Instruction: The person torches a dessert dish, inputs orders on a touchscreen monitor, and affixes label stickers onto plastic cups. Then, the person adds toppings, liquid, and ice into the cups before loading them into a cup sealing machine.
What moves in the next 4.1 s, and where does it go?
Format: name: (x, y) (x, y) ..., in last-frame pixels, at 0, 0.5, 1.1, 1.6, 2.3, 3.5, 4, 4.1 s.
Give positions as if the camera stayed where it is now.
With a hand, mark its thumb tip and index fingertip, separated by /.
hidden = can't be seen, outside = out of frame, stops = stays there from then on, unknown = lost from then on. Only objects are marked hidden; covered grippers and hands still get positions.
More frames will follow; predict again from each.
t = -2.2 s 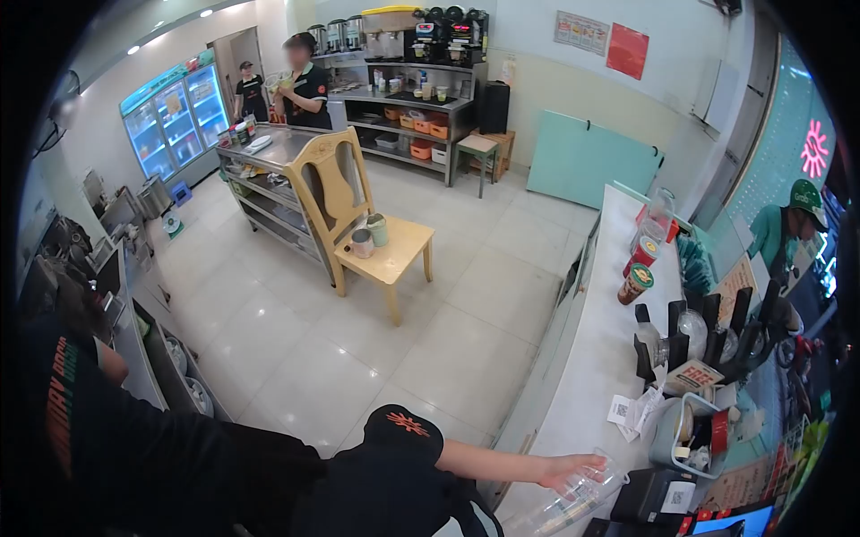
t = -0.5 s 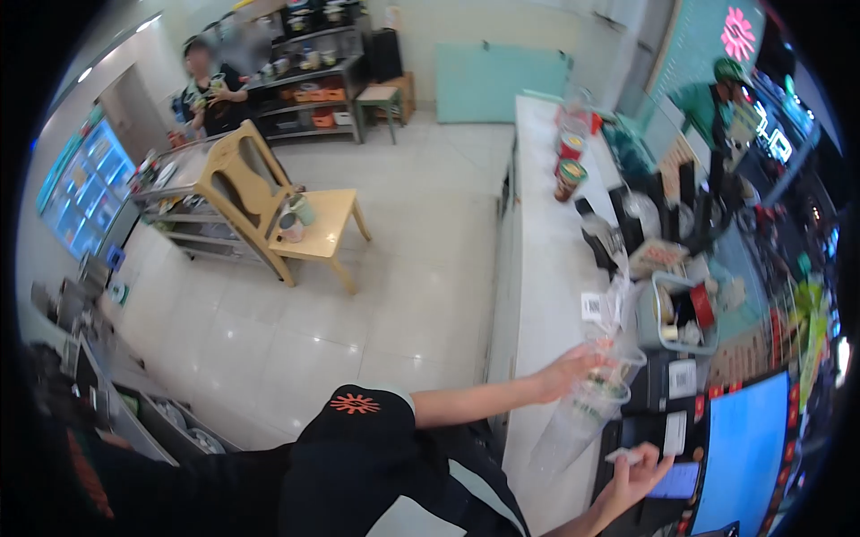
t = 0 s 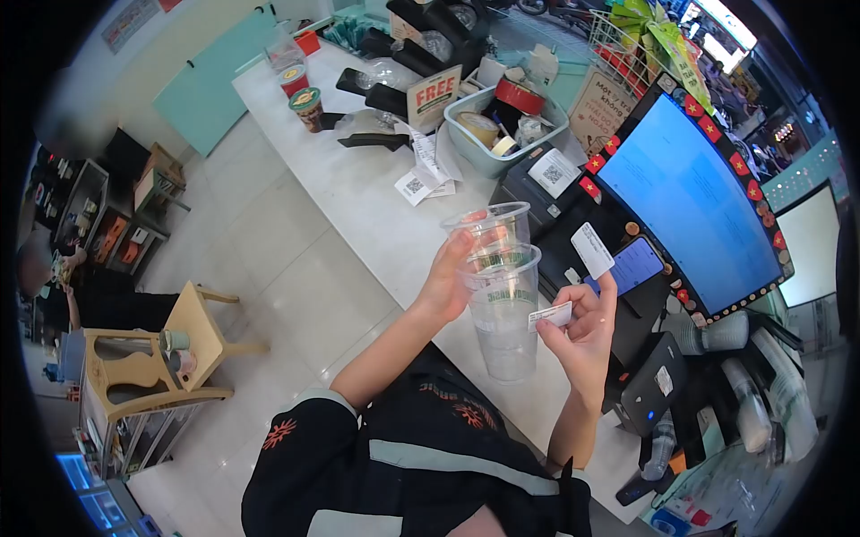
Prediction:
pair of clear plastic cups: (499, 291) (481, 277) (441, 261) (470, 260) (501, 260) outside outside outside
white label sticker: (551, 315) (521, 291) (480, 271) (496, 271) (512, 271) outside outside outside
white label sticker: (591, 250) (557, 225) (495, 306) (498, 343) (703, 421) outside outside outside
left hand: (464, 229)/(483, 214) (431, 212)/(470, 200) (374, 217)/(414, 190) unknown
right hand: (540, 323)/(592, 262) (513, 298)/(558, 236) (473, 391)/(507, 318) (464, 379)/(492, 322) (675, 429)/(697, 428) outside outside outside

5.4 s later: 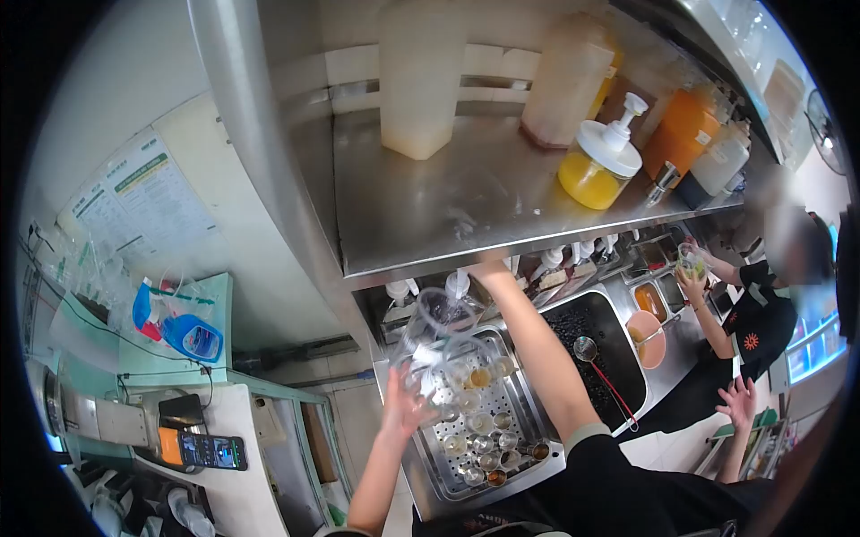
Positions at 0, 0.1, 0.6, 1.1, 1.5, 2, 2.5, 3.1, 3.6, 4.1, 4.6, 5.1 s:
pair of clear plastic cups: (441, 352) (441, 336) (441, 331) (438, 333) (436, 349) (423, 330) (424, 332) (419, 355) (412, 358) (412, 364) (370, 357) (368, 334)
white label sticker: (426, 356) (427, 330) (424, 331) (425, 331) (442, 359) (442, 333) (441, 334) (400, 342) (400, 338) (402, 340) (393, 364) (405, 334)
left hand: (392, 368)/(405, 362) (394, 347)/(418, 349) (397, 348)/(416, 346) (397, 344)/(417, 343) (400, 384)/(409, 373) (402, 376)/(388, 376) (402, 377)/(394, 373) (376, 369)/(404, 355) (380, 358)/(405, 349) (378, 362)/(401, 353) (349, 406)/(349, 386) (352, 380)/(350, 370)
right hand: (453, 236)/(464, 223) (446, 237)/(457, 221) (444, 241)/(456, 214) (437, 239)/(448, 219) (439, 237)/(448, 211) (432, 253)/(434, 237) (429, 247)/(432, 236) (379, 239)/(374, 215) (373, 258)/(370, 243) (381, 262)/(378, 242) (378, 236)/(373, 213) (377, 251)/(375, 231)

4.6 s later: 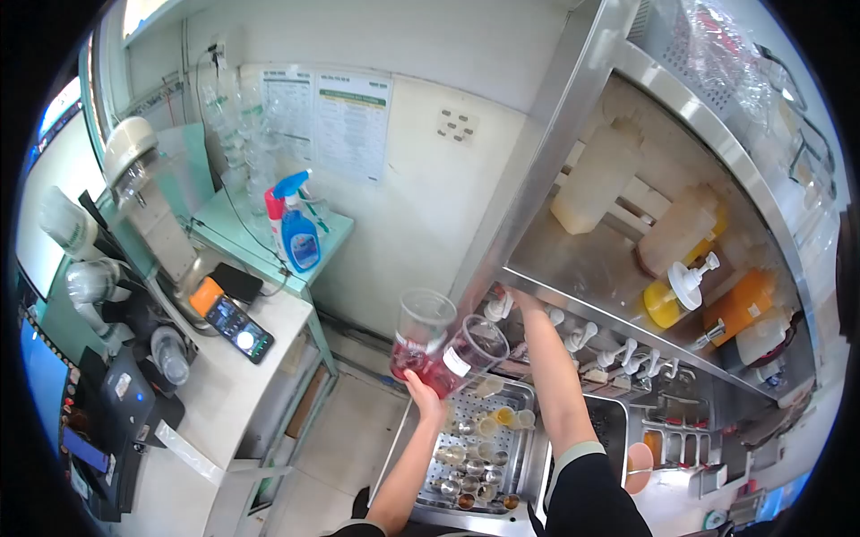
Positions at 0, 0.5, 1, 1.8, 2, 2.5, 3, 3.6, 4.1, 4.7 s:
pair of clear plastic cups: (443, 346) (450, 331) (447, 331) (430, 324) (426, 348) (670, 353) (668, 308) (648, 257) (675, 405) (697, 455)
white label sticker: (457, 362) (477, 348) (474, 345) hidden hidden hidden (656, 317) (661, 265) hidden hidden
left hand: (404, 370)/(408, 359) (419, 354)/(413, 350) (417, 351)/(407, 350) (404, 338)/(414, 327) (400, 374)/(405, 350) (648, 364)/(665, 358) (651, 303)/(646, 303) (635, 286)/(589, 278) (671, 431)/(662, 405) (722, 434)/(715, 429)
right hand: (503, 268)/(508, 251) (491, 279)/(497, 265) (483, 281)/(493, 268) (497, 300)/(499, 291) (613, 393)/(609, 375) (734, 270)/(721, 265) (655, 222)/(647, 228) (664, 224)/(654, 222) (738, 401)/(740, 397) (677, 457)/(675, 455)

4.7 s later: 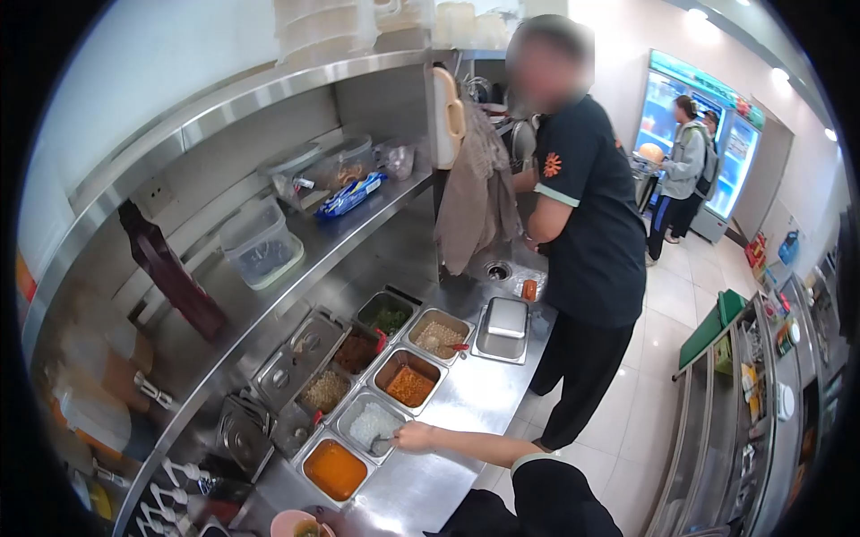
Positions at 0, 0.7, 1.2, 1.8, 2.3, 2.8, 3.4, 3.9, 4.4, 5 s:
pair of clear plastic cups: outside outside outside (399, 482) (397, 441) (362, 457) (368, 454) (369, 449) (503, 500) hidden
red-handled topping spoon: (387, 440) hidden hidden (418, 393) (412, 411) (390, 420) (397, 392) (408, 406) (433, 443) hidden
left hand: (262, 519)/(269, 499) outside outside (379, 502)/(395, 480) (367, 464)/(390, 444) (350, 485)/(363, 462) (353, 478)/(361, 459) (353, 462)/(371, 445) (490, 502)/(515, 507) outside
right hand: (402, 441)/(400, 439) (357, 440)/(356, 437) (351, 455)/(352, 452) (423, 376)/(421, 380) (425, 414)/(418, 407) (405, 418)/(399, 411) (422, 386)/(419, 384) (416, 407)/(415, 404) (568, 498)/(560, 485) unknown

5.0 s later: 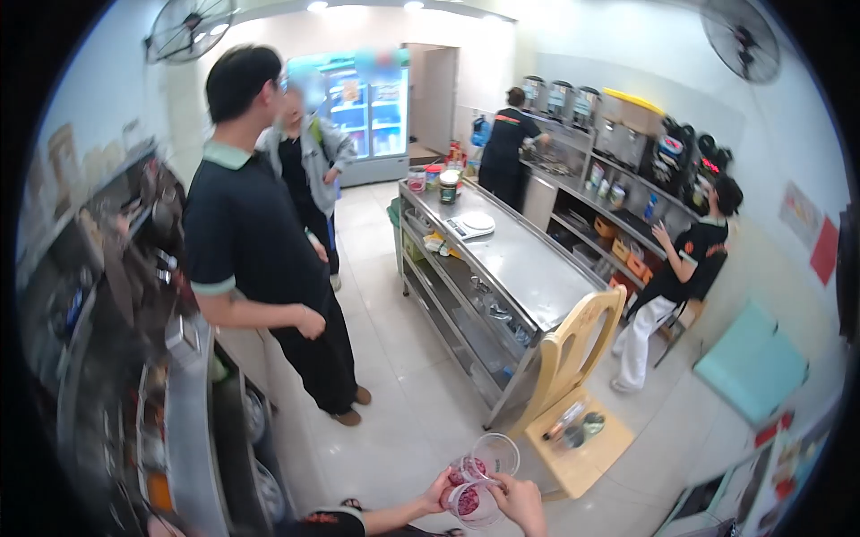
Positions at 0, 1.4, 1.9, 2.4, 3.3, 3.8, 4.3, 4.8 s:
pair of clear plastic cups: (478, 483) (438, 281) (408, 223) (383, 188) (376, 153) (398, 147) (435, 152) (469, 141)
left hand: (452, 464)/(474, 470) (375, 190)/(375, 187) (383, 139)/(377, 130) (331, 152)/(320, 152) (341, 118)/(341, 115) (368, 97)/(369, 97) (408, 99)/(412, 99) (456, 97)/(459, 91)
right hand: (487, 487)/(493, 475) (440, 272)/(442, 273) (409, 217)/(410, 218) (384, 182)/(386, 184) (376, 149)/(378, 151) (398, 144)/(399, 145) (436, 149)/(437, 151) (475, 138)/(476, 139)

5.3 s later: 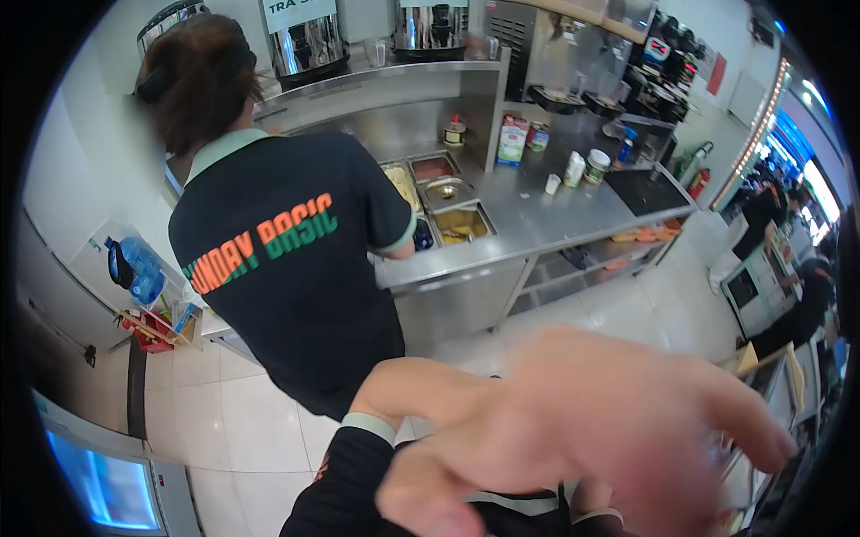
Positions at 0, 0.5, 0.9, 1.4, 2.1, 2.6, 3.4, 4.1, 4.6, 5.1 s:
pair of clear plastic cups: (541, 351) (527, 194) (504, 175) stops
clear measuring cup with handle: (378, 52) (378, 52) (378, 52) (373, 53) (311, 96) (311, 95) (312, 93) (308, 89) (449, 104) (522, 156)
left hand: (660, 508)/(755, 401) (680, 154)/(703, 167) (488, 6)/outside (305, 22)/(293, 24) (299, 55)/(304, 39) (300, 57)/(305, 42) (301, 54)/(305, 41) (298, 37)/(305, 23) (291, 38)/(300, 25) (288, 40)/(296, 26)
right hand: (561, 392)/(564, 388) (530, 190)/(529, 189) (498, 147)/(494, 139) (370, 45)/(379, 47) (324, 82)/(327, 86) (325, 82)/(327, 85) (326, 83)/(326, 84) (323, 77)/(326, 81) (466, 93)/(463, 95) (526, 145)/(529, 143)

